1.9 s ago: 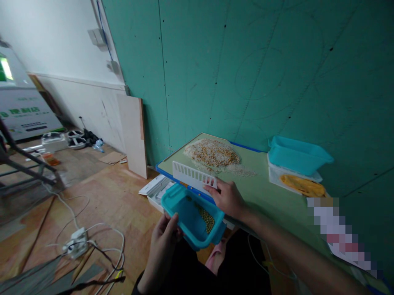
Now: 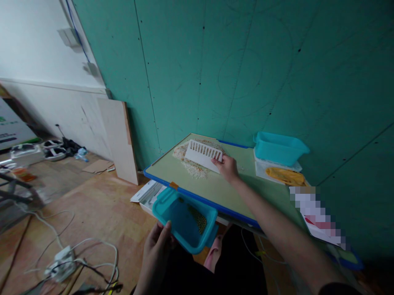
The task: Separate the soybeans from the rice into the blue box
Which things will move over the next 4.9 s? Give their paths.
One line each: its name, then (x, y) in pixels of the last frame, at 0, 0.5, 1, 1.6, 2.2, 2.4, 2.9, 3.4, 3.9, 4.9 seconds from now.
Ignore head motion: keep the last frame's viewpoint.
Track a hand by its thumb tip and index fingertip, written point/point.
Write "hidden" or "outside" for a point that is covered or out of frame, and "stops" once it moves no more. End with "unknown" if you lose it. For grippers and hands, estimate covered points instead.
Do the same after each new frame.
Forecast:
white slotted plastic scraper: (203, 156) (200, 157) (199, 159) (196, 161) (196, 161) (195, 162) (193, 163) (193, 164) (193, 164) (189, 168)
right hand: (212, 160)/(214, 161) (209, 161)/(210, 161) (208, 162)/(209, 163) (205, 164)/(205, 163) (204, 164)/(205, 163) (204, 165)/(204, 163) (202, 167)/(202, 165) (202, 166)/(202, 164) (202, 167)/(202, 165) (199, 171)/(198, 168)

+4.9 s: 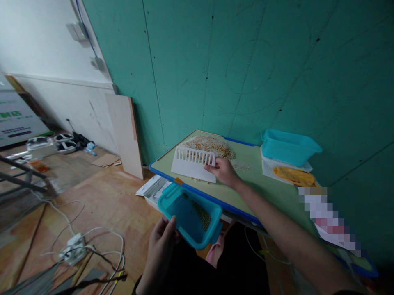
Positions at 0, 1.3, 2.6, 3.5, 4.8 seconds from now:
white slotted plastic scraper: (194, 164) (193, 166) (194, 167) (195, 170) (204, 193)
blue plastic box with soybeans: (190, 216) (190, 216) (192, 217) (197, 220) (203, 222)
left hand: (176, 218)/(176, 225) (175, 218)/(175, 225) (177, 220)/(178, 225) (181, 221)/(182, 227) (189, 222)/(188, 229)
right hand: (204, 167)/(203, 165) (204, 170)/(204, 167) (206, 170)/(205, 167) (206, 171)/(207, 170) (222, 203)/(219, 201)

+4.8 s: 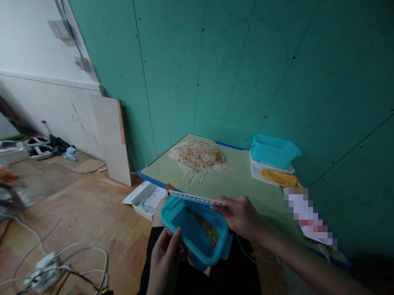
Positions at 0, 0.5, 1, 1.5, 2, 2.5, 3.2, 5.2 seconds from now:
white slotted plastic scraper: (196, 199) (192, 205) (184, 200) (173, 181) (200, 186) (213, 179) (229, 169) (198, 158)
blue plastic box with soybeans: (195, 229) (192, 232) (186, 229) (186, 228) (188, 228) (187, 228) (187, 228) (171, 220)
left hand: (181, 230)/(180, 238) (176, 231)/(175, 240) (172, 230)/(171, 235) (174, 230)/(172, 238) (173, 229)/(172, 237) (173, 231)/(173, 238) (172, 232)/(171, 239) (155, 224)/(155, 232)
right hand: (214, 208)/(211, 207) (219, 215)/(208, 210) (210, 209)/(199, 204) (190, 195)/(187, 189) (225, 202)/(215, 196) (235, 195)/(226, 190) (241, 174)/(240, 174) (208, 161)/(211, 165)

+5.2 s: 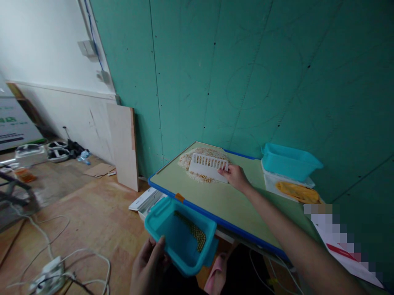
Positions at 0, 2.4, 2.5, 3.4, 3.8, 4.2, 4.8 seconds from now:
white slotted plastic scraper: (208, 167) (207, 172) (206, 173) (206, 175) (206, 176) (205, 179) (203, 181)
blue plastic box with soybeans: (181, 235) (199, 244) stops
left hand: (164, 239)/(164, 247) (182, 247)/(179, 255) (181, 248)/(179, 256) (182, 248)/(180, 256) (183, 247)/(178, 261) stops
right hand: (219, 170)/(222, 175) (217, 176)/(218, 177) (217, 176)/(217, 177) (218, 180)/(216, 177) (218, 180)/(217, 179) (216, 182)/(217, 182) (215, 185)/(214, 184)

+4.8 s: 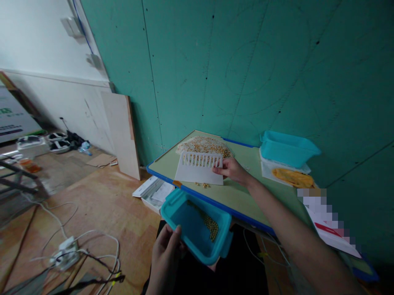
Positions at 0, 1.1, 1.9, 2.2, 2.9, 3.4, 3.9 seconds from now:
white slotted plastic scraper: (199, 168) (235, 179) (229, 186) (235, 173) (232, 174) (232, 175) (229, 178)
right hand: (211, 171)/(211, 170) (249, 183)/(248, 182) (244, 191)/(243, 193) (246, 179)/(246, 181) (244, 179)/(244, 180) (244, 180)/(244, 182) (242, 185)/(241, 187)

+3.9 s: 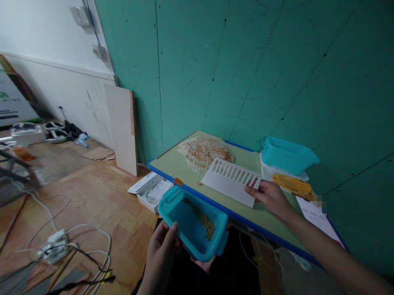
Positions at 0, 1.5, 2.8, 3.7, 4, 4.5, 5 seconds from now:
white slotted plastic scraper: (231, 180) (192, 186) (233, 184) (231, 173) (223, 170) (214, 160) (201, 149)
blue plastic box with soybeans: (193, 222) (192, 221) (192, 222) (191, 221) (188, 220) (181, 215) (180, 216)
left hand: (178, 224)/(175, 234) (176, 223)/(174, 231) (176, 224)/(176, 231) (175, 224)/(175, 230) (173, 222)/(173, 229) (167, 219)/(167, 224) (164, 217)/(164, 223)
right hand: (244, 187)/(242, 189) (212, 199)/(201, 191) (252, 198)/(243, 191) (242, 183)/(241, 184) (233, 179)/(233, 181) (223, 168)/(226, 174) (209, 154)/(211, 157)

